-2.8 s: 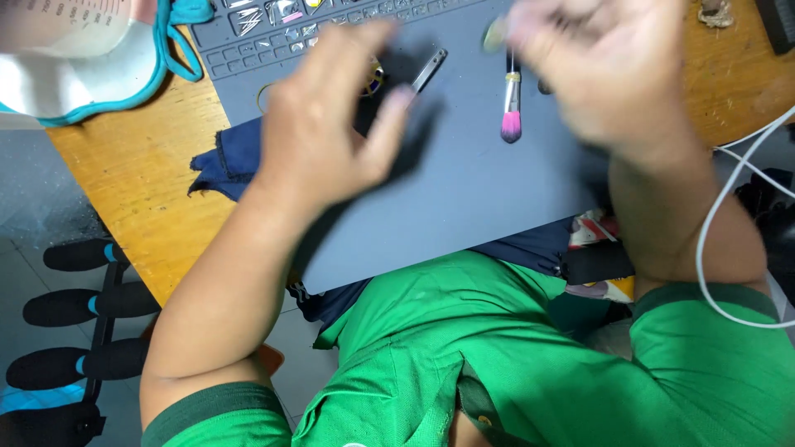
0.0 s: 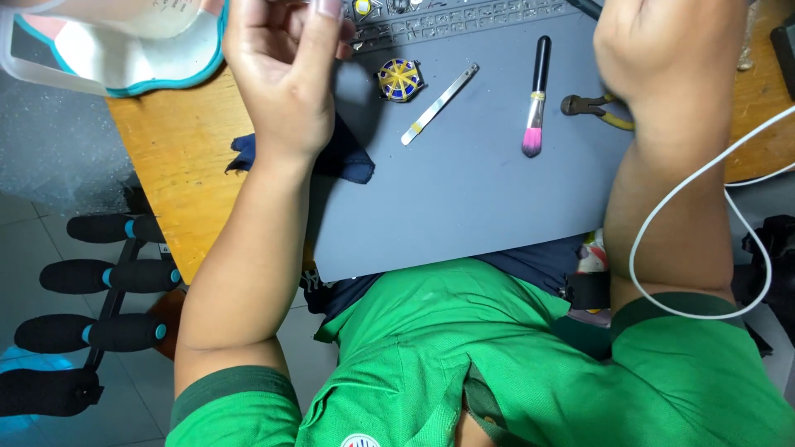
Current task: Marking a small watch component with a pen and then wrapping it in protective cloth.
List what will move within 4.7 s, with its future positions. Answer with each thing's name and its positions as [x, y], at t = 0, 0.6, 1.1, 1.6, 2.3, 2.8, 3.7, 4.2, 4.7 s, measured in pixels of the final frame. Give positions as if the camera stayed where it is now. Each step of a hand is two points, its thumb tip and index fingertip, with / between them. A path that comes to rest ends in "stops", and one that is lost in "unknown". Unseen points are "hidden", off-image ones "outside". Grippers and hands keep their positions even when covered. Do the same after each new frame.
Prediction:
small round metal watch disc: hidden [370, 7] [413, 60] [449, 104] [430, 64] [441, 67] [445, 85] [444, 84] [446, 92]
blue and silver marker pen: hidden hidden [509, 51] [494, 102] [541, 78] [605, 58] [562, 101] [559, 109] [573, 87]
translucent blue pen cap: hidden [506, 11] [461, 54] [492, 39] stops
left hand: outside/[313, 0] [379, 21]/[359, 9] [384, 22]/[372, 34] [446, 113]/[452, 89] [432, 91]/[438, 49] [436, 86]/[452, 54] [444, 108]/[457, 71] [440, 106]/[453, 77] [441, 114]/[456, 81]

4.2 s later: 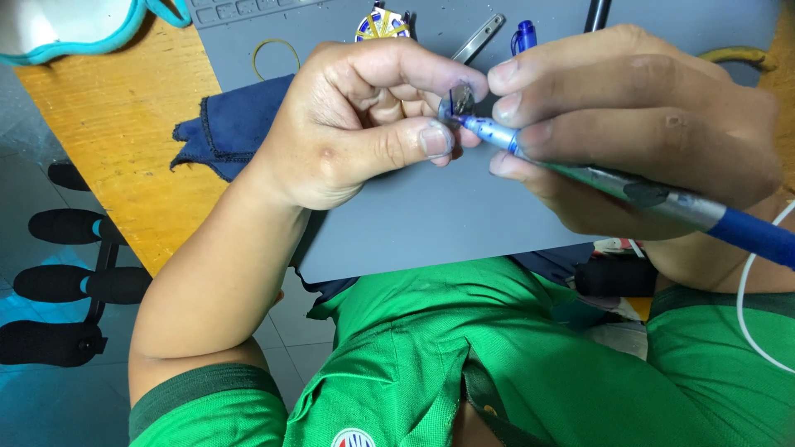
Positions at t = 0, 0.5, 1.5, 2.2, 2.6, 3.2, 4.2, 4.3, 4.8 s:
small round metal watch disc: [457, 104] [459, 116] [458, 130] [463, 137] stops
blue and silver marker pen: [634, 190] [662, 149] [632, 185] [639, 174] [637, 170] [642, 170] [635, 181] [632, 192] [633, 192]
left hand: [448, 142]/[472, 90] [448, 151]/[475, 97] [450, 157]/[477, 110] [455, 164]/[480, 116] [455, 169]/[478, 118] [451, 170]/[474, 124] [452, 177]/[473, 122] stops
right hand: [504, 163]/[526, 142] [551, 147]/[592, 119] [540, 186]/[550, 139] [557, 170]/[568, 124] [556, 174]/[552, 128] [564, 181]/[554, 152] [560, 189]/[555, 150] [557, 200]/[549, 159] [550, 198]/[551, 156]

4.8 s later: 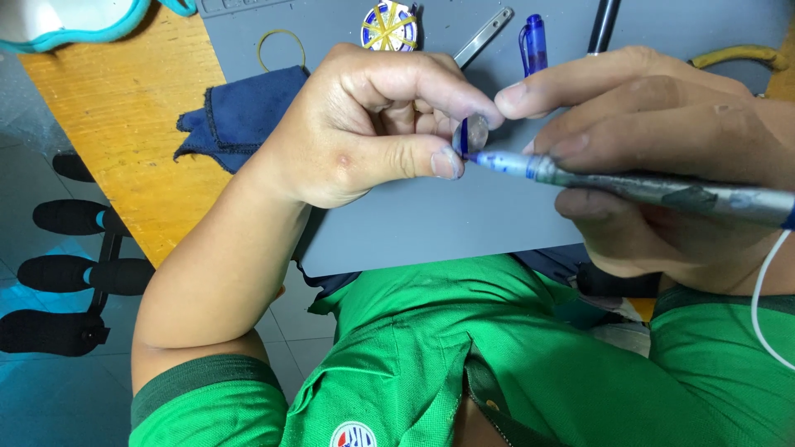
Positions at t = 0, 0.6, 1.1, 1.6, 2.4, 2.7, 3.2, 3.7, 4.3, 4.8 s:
small round metal watch disc: [470, 137] [471, 134] [485, 152] [465, 107] stops
blue and silver marker pen: [646, 189] [679, 152] [578, 138] [654, 197] [628, 205] [624, 211] [624, 210] [632, 201] [637, 193] [636, 194]
left hand: [461, 171]/[482, 121] [459, 167]/[487, 117] [455, 175]/[483, 141] [454, 138]/[489, 83] [458, 142]/[483, 74] [457, 145]/[483, 78] [455, 145]/[484, 82] stops
right hand: [560, 194]/[562, 151] [607, 151]/[609, 126] [472, 179]/[523, 150] [600, 215]/[602, 138] [554, 206]/[553, 152] [537, 212]/[543, 154] [543, 208]/[544, 150] [548, 208]/[547, 153] [557, 180]/[566, 129] [559, 186]/[568, 136]

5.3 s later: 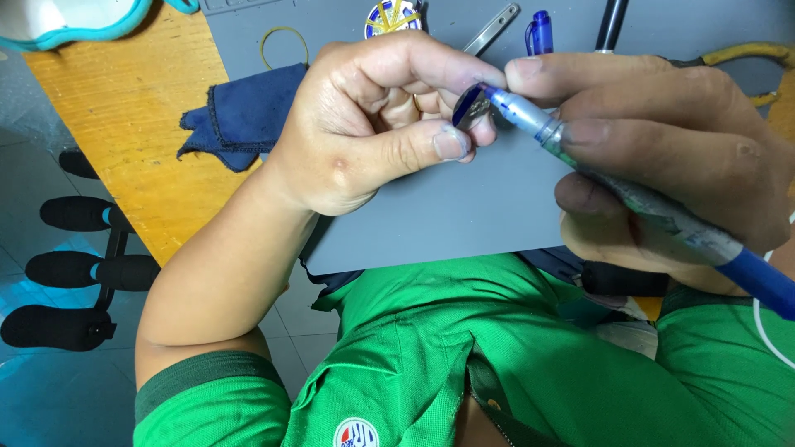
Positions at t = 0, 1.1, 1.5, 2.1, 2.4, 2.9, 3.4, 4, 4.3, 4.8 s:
right hand: [567, 193]/[579, 142] [563, 190]/[574, 144] [554, 199]/[568, 143] [561, 184]/[563, 131] [562, 182]/[563, 130] [552, 191]/[544, 138] [559, 183]/[563, 127] [557, 197]/[561, 138] [553, 202]/[543, 141] [559, 192]/[552, 149]

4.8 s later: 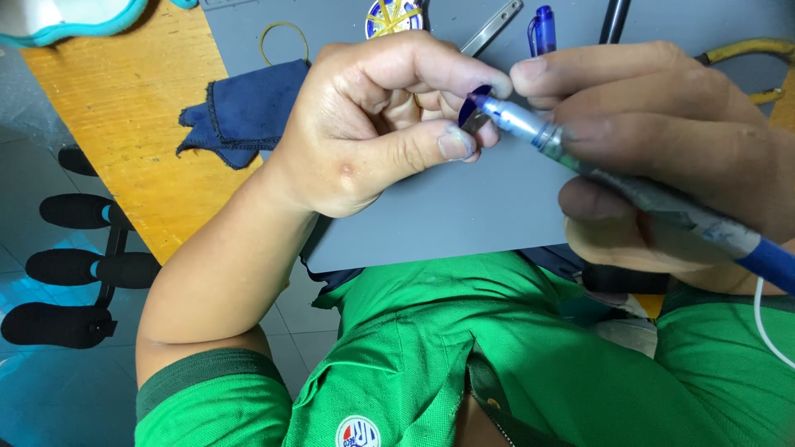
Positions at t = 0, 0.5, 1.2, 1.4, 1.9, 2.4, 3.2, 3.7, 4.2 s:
small round metal watch disc: [476, 108] [474, 103] [476, 105] [476, 125] [490, 155] [493, 148] [470, 138] stops
blue and silver marker pen: [646, 196] [659, 189] [660, 183] [669, 125] [567, 132] [581, 132] [657, 182] [652, 186] [646, 190]
left hand: [469, 149]/[493, 89] [465, 141]/[495, 84] [467, 146]/[492, 91] [461, 155]/[495, 115] [465, 174]/[497, 137] [464, 165]/[497, 138] [442, 159]/[487, 127] stops
right hand: [563, 193]/[557, 149] [590, 181]/[603, 128] [584, 171]/[600, 122] [564, 168]/[590, 155] [483, 172]/[518, 156] [479, 189]/[534, 143] [591, 178]/[590, 129] [589, 173]/[579, 139] [589, 189]/[579, 148]

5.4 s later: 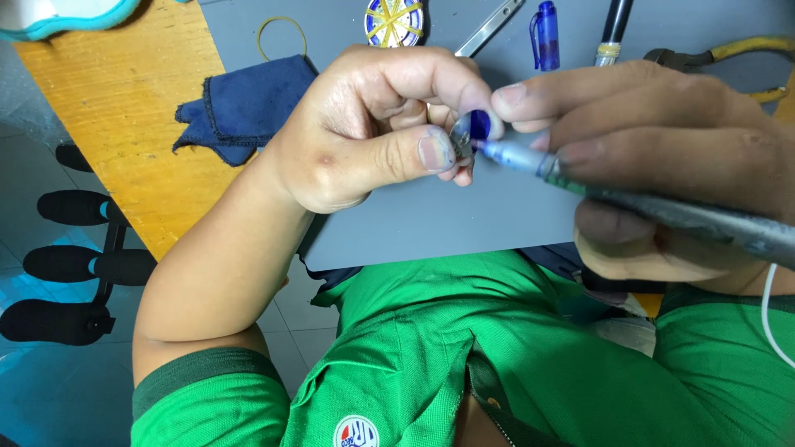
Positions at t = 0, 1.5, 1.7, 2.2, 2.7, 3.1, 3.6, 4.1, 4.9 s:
blue and silver marker pen: [646, 205] [692, 194] [690, 207] [687, 201] [666, 228] [672, 211] [669, 216] [670, 218] [677, 203]
right hand: [582, 207]/[575, 165] [602, 193]/[596, 133] [589, 203]/[586, 141] [596, 197]/[593, 137] [577, 233]/[569, 176] [583, 213]/[575, 156] [583, 217]/[577, 163] [581, 212]/[575, 163] [586, 195]/[583, 141]

